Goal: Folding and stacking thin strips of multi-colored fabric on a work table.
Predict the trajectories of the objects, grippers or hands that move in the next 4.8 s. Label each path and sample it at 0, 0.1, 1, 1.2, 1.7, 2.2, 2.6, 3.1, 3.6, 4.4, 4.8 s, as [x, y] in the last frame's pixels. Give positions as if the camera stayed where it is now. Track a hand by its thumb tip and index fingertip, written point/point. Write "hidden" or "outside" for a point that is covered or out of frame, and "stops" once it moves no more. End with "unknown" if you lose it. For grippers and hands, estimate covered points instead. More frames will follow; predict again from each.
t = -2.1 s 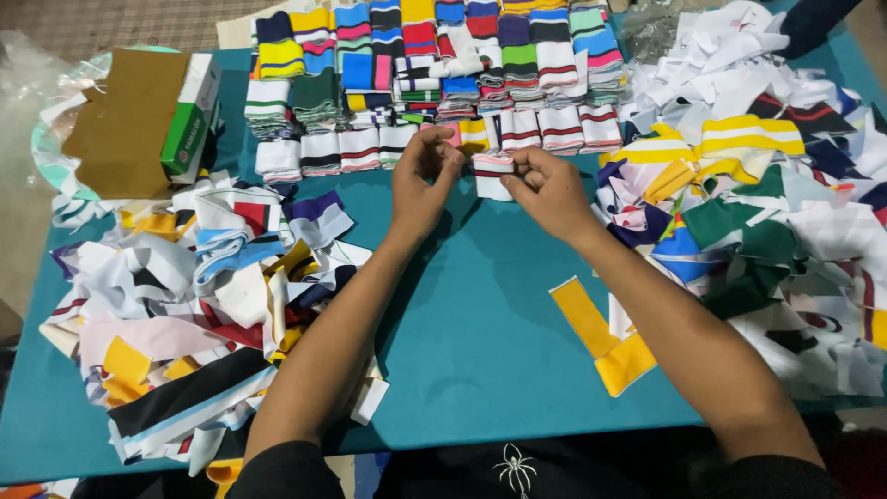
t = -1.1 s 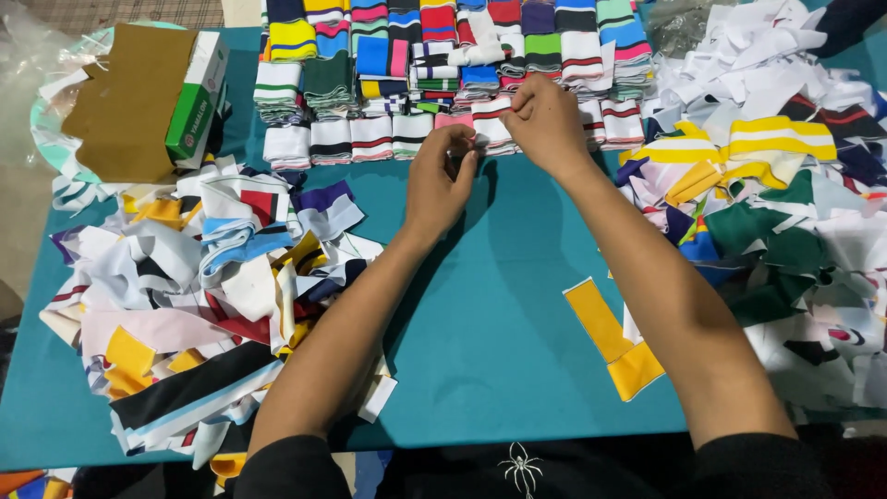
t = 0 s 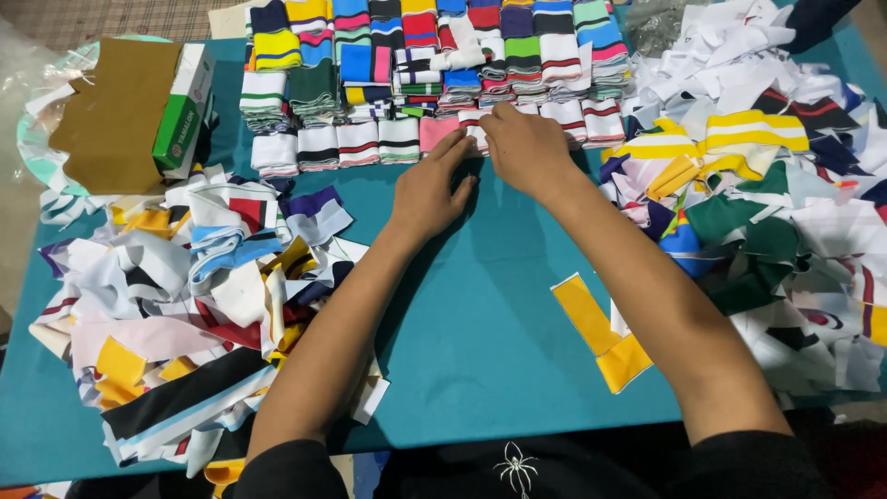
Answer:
long white fabric strip with red stripe: hidden hidden hidden hidden hidden hidden hidden [317, 261] [448, 219] [522, 184] [529, 164]
bunch of multi-colored fabric scraps: [243, 254] [243, 254] [243, 254] [243, 254] [243, 254] [297, 242] [409, 238] [413, 252] stops
red fabric strip with white end: [231, 330] [231, 330] [231, 330] [231, 330] [231, 330] [326, 262] [391, 309] [400, 319] stops
left hand: [471, 180]/[475, 140] [471, 181]/[475, 140] [478, 183]/[469, 179] [475, 183]/[468, 179] [408, 264]/[425, 238] [251, 240]/[262, 207] [367, 241]/[373, 209] [308, 256]/[307, 250] [456, 207]/[466, 187] [467, 192]/[423, 196] [502, 220]/[489, 192]
right hand: [493, 133]/[486, 130] [493, 129]/[477, 121] [505, 182]/[507, 175] [504, 180]/[506, 175] [504, 180]/[506, 175] [505, 181]/[507, 179] [503, 181]/[507, 176] [504, 180]/[506, 178] [479, 194]/[456, 176] [597, 110]/[592, 81] [551, 132]/[540, 123]

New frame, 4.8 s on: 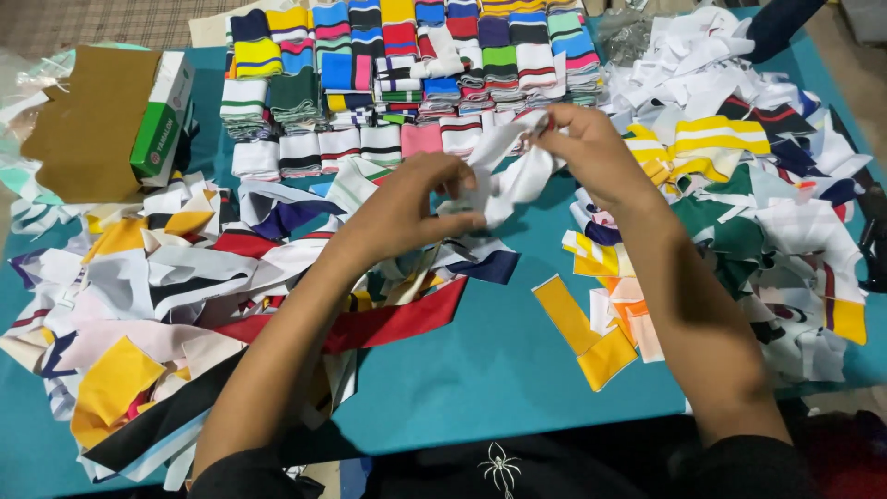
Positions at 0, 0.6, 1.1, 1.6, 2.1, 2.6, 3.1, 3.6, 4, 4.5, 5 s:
long white fabric strip with red stripe: [507, 169] [529, 148] [471, 249] [490, 230] [494, 204] [513, 211] [523, 204] [418, 92] [379, 100] [524, 201] [488, 186]
bunch of multi-colored fabric scraps: [395, 270] [271, 262] [250, 267] stops
red fabric strip with white end: [385, 323] [330, 344] [357, 343] stops
left hand: [482, 224]/[468, 197] [274, 279]/[243, 266] [433, 264]/[435, 193] [453, 223]/[461, 201] [444, 224]/[448, 225] [521, 212]/[533, 192] [533, 205]/[524, 217] [302, 22]/[307, 22] [186, 19]/[184, 8] [474, 241]/[475, 169] [465, 192]/[486, 183]
right hand: [528, 138]/[517, 130] [531, 127]/[515, 111] [507, 237]/[484, 240] [514, 224]/[513, 221] [566, 127]/[541, 96] [552, 163]/[526, 145] [544, 143]/[515, 134] [520, 195]/[499, 200] [537, 162]/[537, 171] [553, 184]/[537, 217] [522, 223]/[511, 148]

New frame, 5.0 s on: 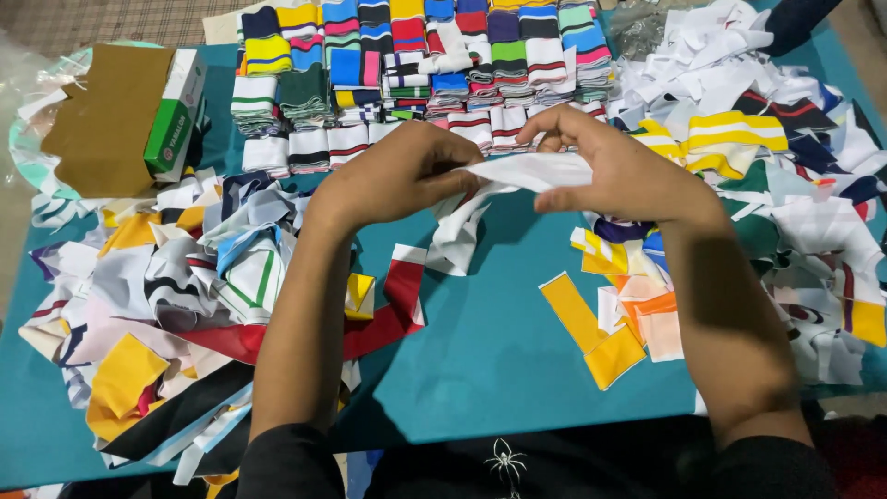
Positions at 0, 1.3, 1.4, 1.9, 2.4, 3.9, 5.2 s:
long white fabric strip with red stripe: [496, 177] [508, 133] [500, 154] [559, 287] [567, 252] [453, 232] [458, 234]
thread snips with white wrapped handle: [442, 64] [442, 64] [442, 64] [442, 64] [442, 64] [452, 92] [489, 179]
left hand: [473, 183]/[494, 174] [488, 101]/[480, 74] [471, 83]/[464, 83] [568, 255]/[560, 247] [544, 364]/[572, 355] [441, 171]/[440, 167] [457, 167]/[453, 170]
right hand: [530, 214]/[519, 139] [533, 181]/[505, 153] [539, 194]/[514, 178] [593, 272]/[576, 273] [591, 145]/[588, 169] [464, 112]/[455, 81] [496, 191]/[494, 188]

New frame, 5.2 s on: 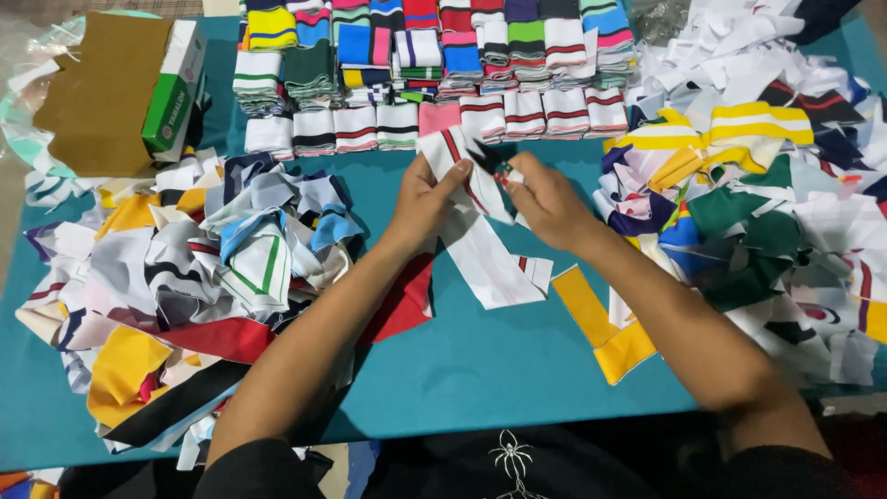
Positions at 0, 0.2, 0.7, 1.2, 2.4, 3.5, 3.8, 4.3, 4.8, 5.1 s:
thread snips with white wrapped handle: [504, 172] [528, 151] [533, 161] [543, 166] [520, 175] [504, 201] stops
left hand: [472, 159]/[467, 161] [473, 167]/[451, 142] [484, 195]/[454, 161] [500, 201]/[480, 201] [473, 176]/[467, 128] [484, 174]/[454, 118] [493, 178]/[460, 120] [489, 176]/[454, 119] stops
right hand: [511, 185]/[509, 180] [532, 149]/[519, 166] [526, 154]/[511, 176] [508, 175]/[512, 180] [535, 152]/[505, 193] [518, 189]/[492, 213] stops

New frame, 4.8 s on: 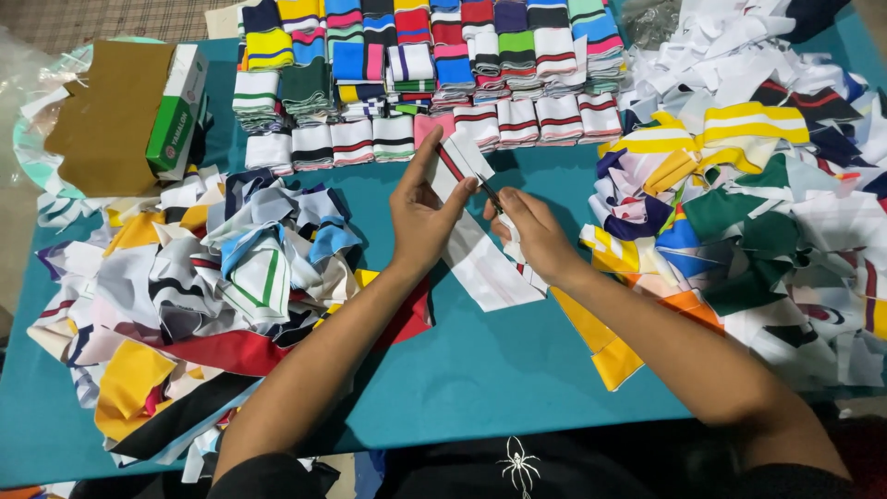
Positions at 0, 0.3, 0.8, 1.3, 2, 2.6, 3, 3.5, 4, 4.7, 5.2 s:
long white fabric strip with red stripe: [466, 230] [468, 230] [467, 230] [466, 231] [470, 226] [472, 208] [470, 204] [477, 203] [478, 201] [485, 205] [492, 205]
thread snips with white wrapped handle: [498, 207] [499, 205] [498, 205] [500, 203] [501, 207] [505, 206] [503, 199] [509, 208] [512, 209] [515, 209] [545, 164]
left hand: [475, 180]/[435, 126] [481, 183]/[439, 128] [481, 183]/[439, 127] [481, 182]/[436, 123] [492, 192]/[452, 130] [501, 202]/[461, 135] [497, 200]/[454, 133] [506, 212]/[469, 137] [508, 212]/[469, 136] [512, 219]/[479, 139] [522, 237]/[484, 141]
right hand: [508, 191]/[486, 221] [505, 189]/[490, 221] [506, 189]/[485, 219] [507, 188]/[490, 222] [509, 186]/[493, 218] [512, 182]/[490, 203] [517, 179]/[499, 204] [518, 184]/[503, 190] [521, 191]/[507, 182] [519, 184]/[515, 173] [528, 157]/[513, 157]

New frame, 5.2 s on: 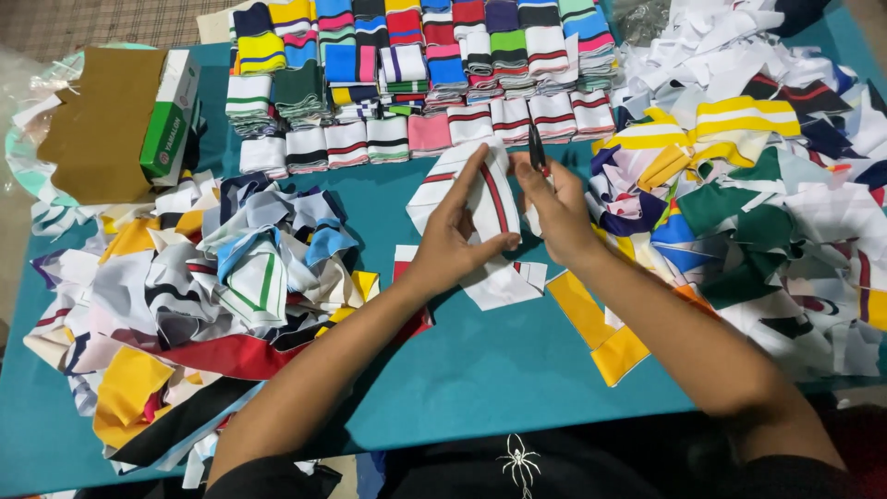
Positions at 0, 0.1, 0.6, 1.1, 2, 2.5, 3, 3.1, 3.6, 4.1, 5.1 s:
long white fabric strip with red stripe: [486, 205] [496, 215] [508, 181] [456, 183] [456, 182] [451, 176] [453, 180] [457, 180] [460, 185] [468, 189] [476, 194]
thread snips with white wrapped handle: [538, 164] [537, 164] [624, 153] [528, 175] [519, 177] [496, 208] [495, 205] [498, 205] [500, 211] [504, 211] [509, 211]
left hand: [517, 237]/[477, 142] [528, 252]/[496, 152] [412, 165]/[412, 137] [485, 192]/[489, 208] [478, 183]/[466, 149] [478, 186]/[452, 138] [483, 193]/[455, 140] [485, 194]/[458, 142] [491, 200]/[452, 138] [496, 209]/[459, 140] [505, 218]/[472, 142]
right hand: [521, 156]/[506, 157] [501, 173]/[505, 172] [611, 191]/[609, 187] [496, 189]/[498, 184] [516, 172]/[503, 187] [501, 184]/[486, 222] [502, 174]/[481, 221] [504, 176]/[485, 220] [502, 180]/[496, 220] [504, 170]/[496, 217] [512, 181]/[506, 185]

